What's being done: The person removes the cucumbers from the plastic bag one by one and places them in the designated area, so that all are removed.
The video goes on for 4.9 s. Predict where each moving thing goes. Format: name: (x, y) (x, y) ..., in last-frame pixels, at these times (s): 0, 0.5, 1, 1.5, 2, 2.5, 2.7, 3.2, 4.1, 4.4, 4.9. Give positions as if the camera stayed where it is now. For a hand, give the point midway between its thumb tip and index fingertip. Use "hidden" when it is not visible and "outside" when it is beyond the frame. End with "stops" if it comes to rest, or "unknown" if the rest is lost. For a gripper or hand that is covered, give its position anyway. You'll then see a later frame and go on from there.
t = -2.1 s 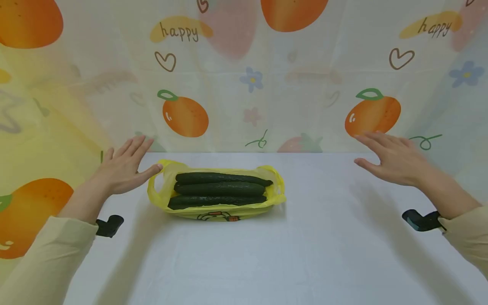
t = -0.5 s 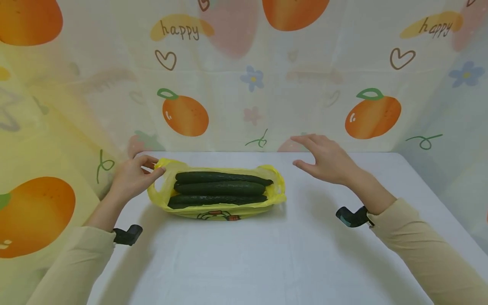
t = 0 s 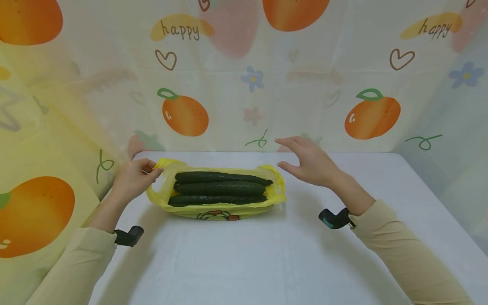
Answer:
dark green cucumber: (220, 188) (220, 188) (220, 188) (220, 188) (220, 188) (219, 188) (219, 188) (219, 187) (219, 184) (218, 181) (222, 173)
right hand: (273, 153) (252, 159) (239, 167) (230, 177) (225, 184) (224, 187) (224, 187) (224, 187) (225, 181) (225, 179) (234, 170)

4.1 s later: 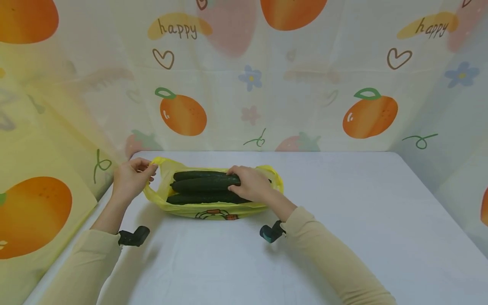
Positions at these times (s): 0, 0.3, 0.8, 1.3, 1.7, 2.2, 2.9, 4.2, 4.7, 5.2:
dark green cucumber: (217, 184) (217, 181) (220, 172) (234, 157) (254, 151) (284, 147) (309, 157) (327, 167) stops
right hand: (223, 181) (223, 179) (232, 170) (249, 157) (266, 151) (293, 150) (318, 159) (333, 167) stops

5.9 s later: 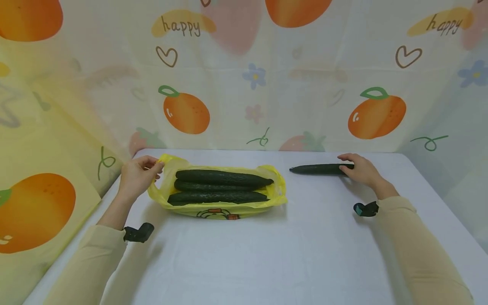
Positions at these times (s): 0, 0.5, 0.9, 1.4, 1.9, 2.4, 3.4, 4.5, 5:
right hand: (334, 162) (327, 156) (317, 154) (300, 153) (278, 150) (255, 154) (223, 166) (224, 173) (223, 176)

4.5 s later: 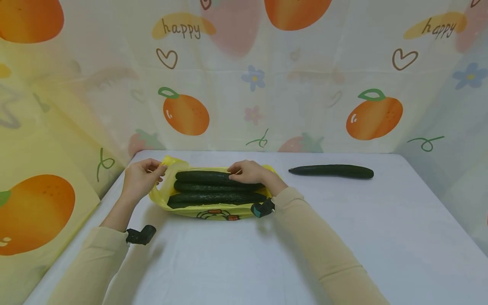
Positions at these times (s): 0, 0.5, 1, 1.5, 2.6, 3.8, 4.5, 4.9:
dark green cucumber: (223, 178) (224, 178) (224, 179) (224, 179) (219, 177) (209, 182) (213, 180) (223, 176)
right hand: (224, 174) (222, 177) (221, 179) (221, 179) (219, 177) (213, 181) (218, 179) (229, 175)

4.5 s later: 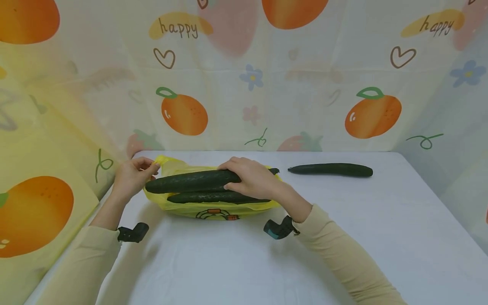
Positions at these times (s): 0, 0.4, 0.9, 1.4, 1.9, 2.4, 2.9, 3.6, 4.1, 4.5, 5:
dark green cucumber: (212, 180) (222, 176) (238, 173) (259, 170) (281, 163) (305, 156) (323, 161) (332, 171) (338, 174) stops
right hand: (217, 179) (228, 175) (244, 174) (264, 171) (285, 165) (308, 160) (322, 163) (331, 172) (337, 175) stops

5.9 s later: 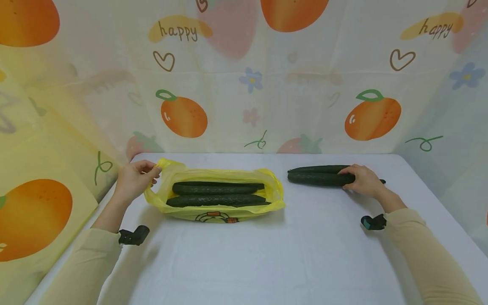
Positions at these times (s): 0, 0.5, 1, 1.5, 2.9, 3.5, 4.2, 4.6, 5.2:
right hand: (336, 180) (336, 180) (336, 179) (336, 177) (316, 165) (294, 161) (265, 161) (244, 167) (220, 182)

